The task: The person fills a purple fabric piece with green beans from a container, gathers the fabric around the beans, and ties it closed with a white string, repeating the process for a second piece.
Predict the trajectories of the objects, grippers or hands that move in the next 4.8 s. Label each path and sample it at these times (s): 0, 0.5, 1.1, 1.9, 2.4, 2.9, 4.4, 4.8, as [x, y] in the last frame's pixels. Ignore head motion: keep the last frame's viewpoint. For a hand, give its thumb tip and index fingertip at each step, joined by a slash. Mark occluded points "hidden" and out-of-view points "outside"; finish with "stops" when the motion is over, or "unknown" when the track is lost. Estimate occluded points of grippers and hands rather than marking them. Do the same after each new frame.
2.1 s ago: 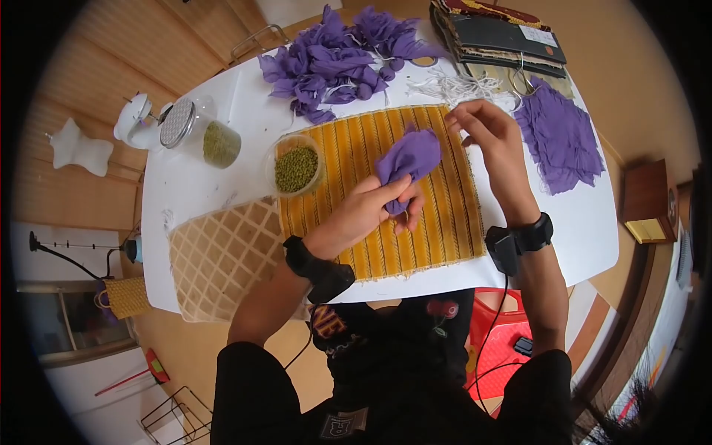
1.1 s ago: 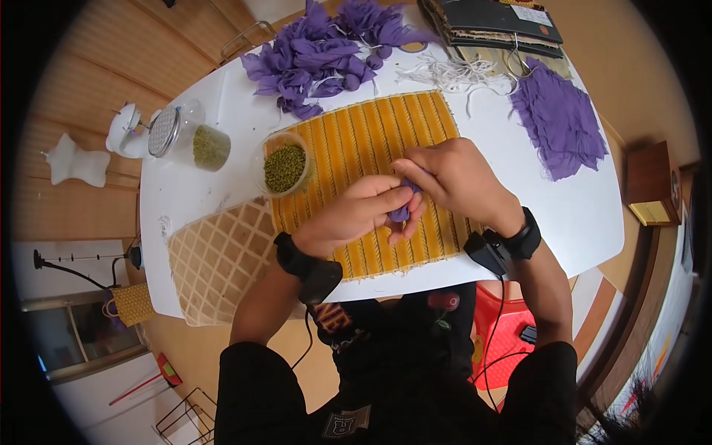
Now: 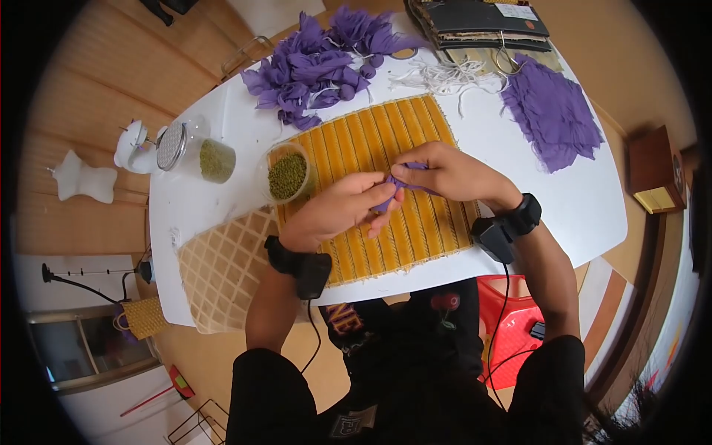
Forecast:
purple fabric bundle of beans: [396, 184] [406, 181] [390, 192] [381, 186] [393, 178] [399, 181] [363, 161] [364, 160]
white string: hidden hidden hidden hidden hidden hidden [446, 96] [386, 204]
left hand: [394, 184]/[398, 202] [393, 182]/[385, 173] [379, 177]/[390, 180] [377, 166]/[393, 182] [392, 182]/[392, 153] [386, 177]/[386, 160] [376, 174]/[379, 163] [378, 176]/[373, 176]
right hand: [394, 174]/[398, 188] [390, 162]/[398, 189] [384, 217]/[364, 171] [397, 182]/[392, 172] [387, 160]/[390, 185] [386, 160]/[398, 187] [456, 101]/[455, 101] [396, 186]/[396, 179]

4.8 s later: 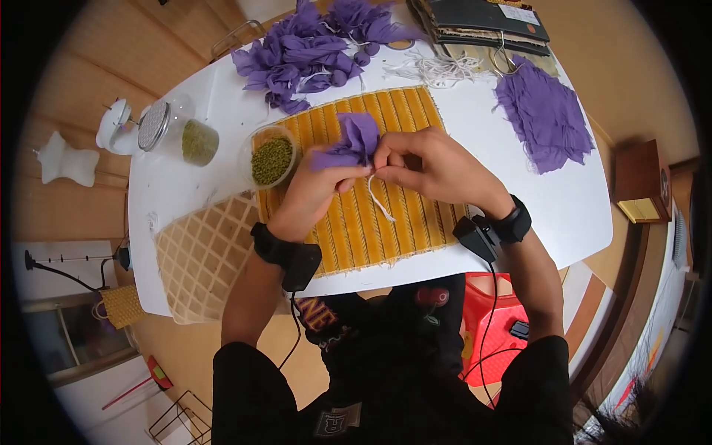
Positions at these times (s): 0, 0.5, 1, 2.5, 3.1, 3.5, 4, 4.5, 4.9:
purple fabric bundle of beans: [354, 147] [358, 138] [359, 158] [354, 158] [349, 166] [347, 156] [352, 144] [385, 143] [389, 143]
white string: [375, 194] [365, 177] [369, 190] [384, 181] [373, 153] [369, 169] [372, 197] [372, 187] [378, 171]
left hand: [367, 165]/[362, 164] [367, 158]/[367, 175] [375, 174]/[373, 168] [359, 150]/[361, 140] [363, 163]/[363, 148] [365, 156]/[361, 136] [361, 146]/[358, 128] [383, 174]/[383, 169] [378, 173]/[378, 169]
right hand: [386, 176]/[387, 168] [386, 166]/[393, 160] [391, 170]/[396, 162] [385, 166]/[384, 167] [391, 146]/[385, 150] [375, 170]/[369, 178] [377, 191]/[377, 188] [384, 151]/[385, 140] [390, 135]/[390, 144]

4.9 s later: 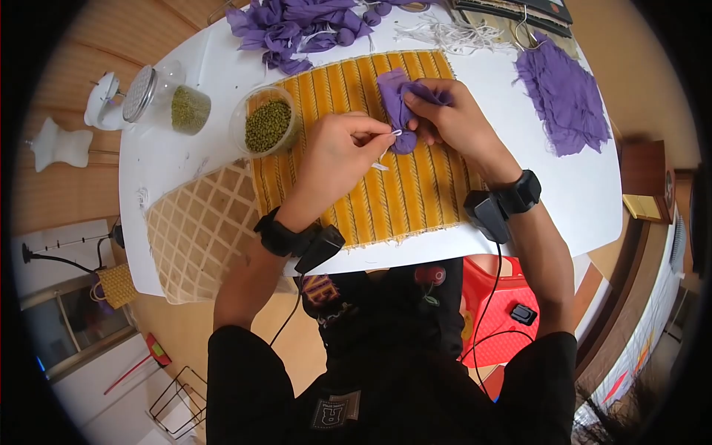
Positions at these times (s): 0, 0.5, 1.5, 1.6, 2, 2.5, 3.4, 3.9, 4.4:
white string: [388, 138] [389, 135] [389, 135] [389, 133] [393, 133] [396, 130] [373, 128] [380, 118] [374, 125]
left hand: [388, 140]/[388, 136] [385, 134]/[385, 129] [388, 136]/[386, 131] [388, 136]/[387, 132] [390, 139]/[390, 131] [391, 139]/[393, 129] [378, 128]/[376, 114] [381, 133]/[378, 116] [378, 131]/[374, 111]
right hand: [404, 99]/[403, 109] [406, 95]/[402, 101] [412, 91]/[406, 92] [415, 80]/[408, 80] unknown

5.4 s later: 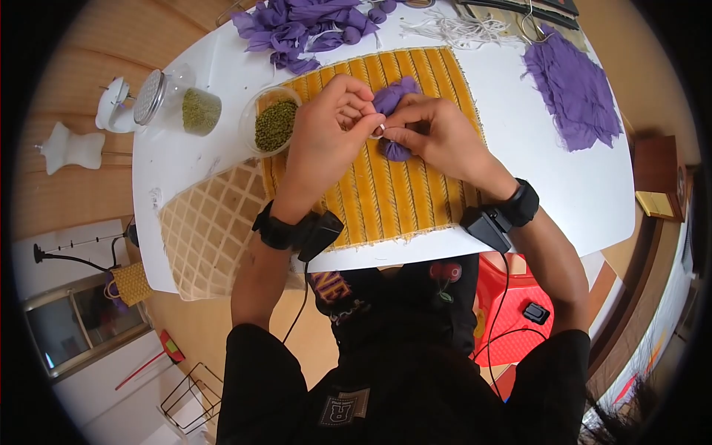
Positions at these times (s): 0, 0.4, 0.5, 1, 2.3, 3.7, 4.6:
white string: [379, 131] [381, 131] [383, 131] [383, 130] [392, 127] stops
left hand: [380, 117]/[369, 100] [370, 123]/[373, 113] [374, 131]/[376, 120] [382, 133]/[380, 125] [390, 131]/[388, 127] [387, 130]/[379, 126] [390, 125]/[387, 116]
right hand: [391, 134]/[386, 129] [390, 125]/[386, 127] [391, 124]/[387, 127] [391, 125]/[387, 126] [400, 119]/[394, 117] [395, 118]/[394, 113] [400, 115]/[400, 115]

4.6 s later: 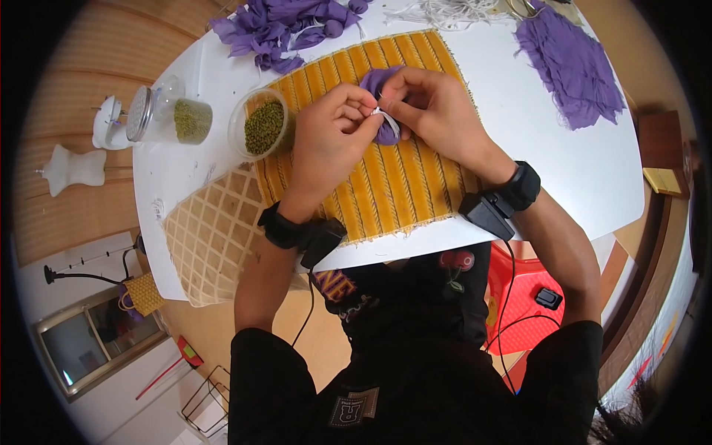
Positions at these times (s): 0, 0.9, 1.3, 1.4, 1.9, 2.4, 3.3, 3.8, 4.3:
purple fabric bundle of beans: [382, 102] [384, 102] [384, 101] [383, 102] [382, 100] [379, 94] [380, 93] [371, 90] [370, 91]
left hand: [379, 116]/[374, 107] [373, 119]/[372, 114] [375, 119]/[373, 107] [374, 119]/[371, 109] [368, 118]/[366, 113] [363, 125]/[363, 125] [373, 117]/[370, 116] [371, 122]/[365, 122] [375, 119]/[371, 124]
right hand: [387, 104]/[388, 104] [392, 96]/[394, 99] [395, 98]/[397, 99] [394, 98]/[395, 101] [393, 98]/[393, 100] [395, 97]/[395, 100] [398, 93]/[398, 97] [401, 91]/[401, 93] [401, 89]/[402, 92]

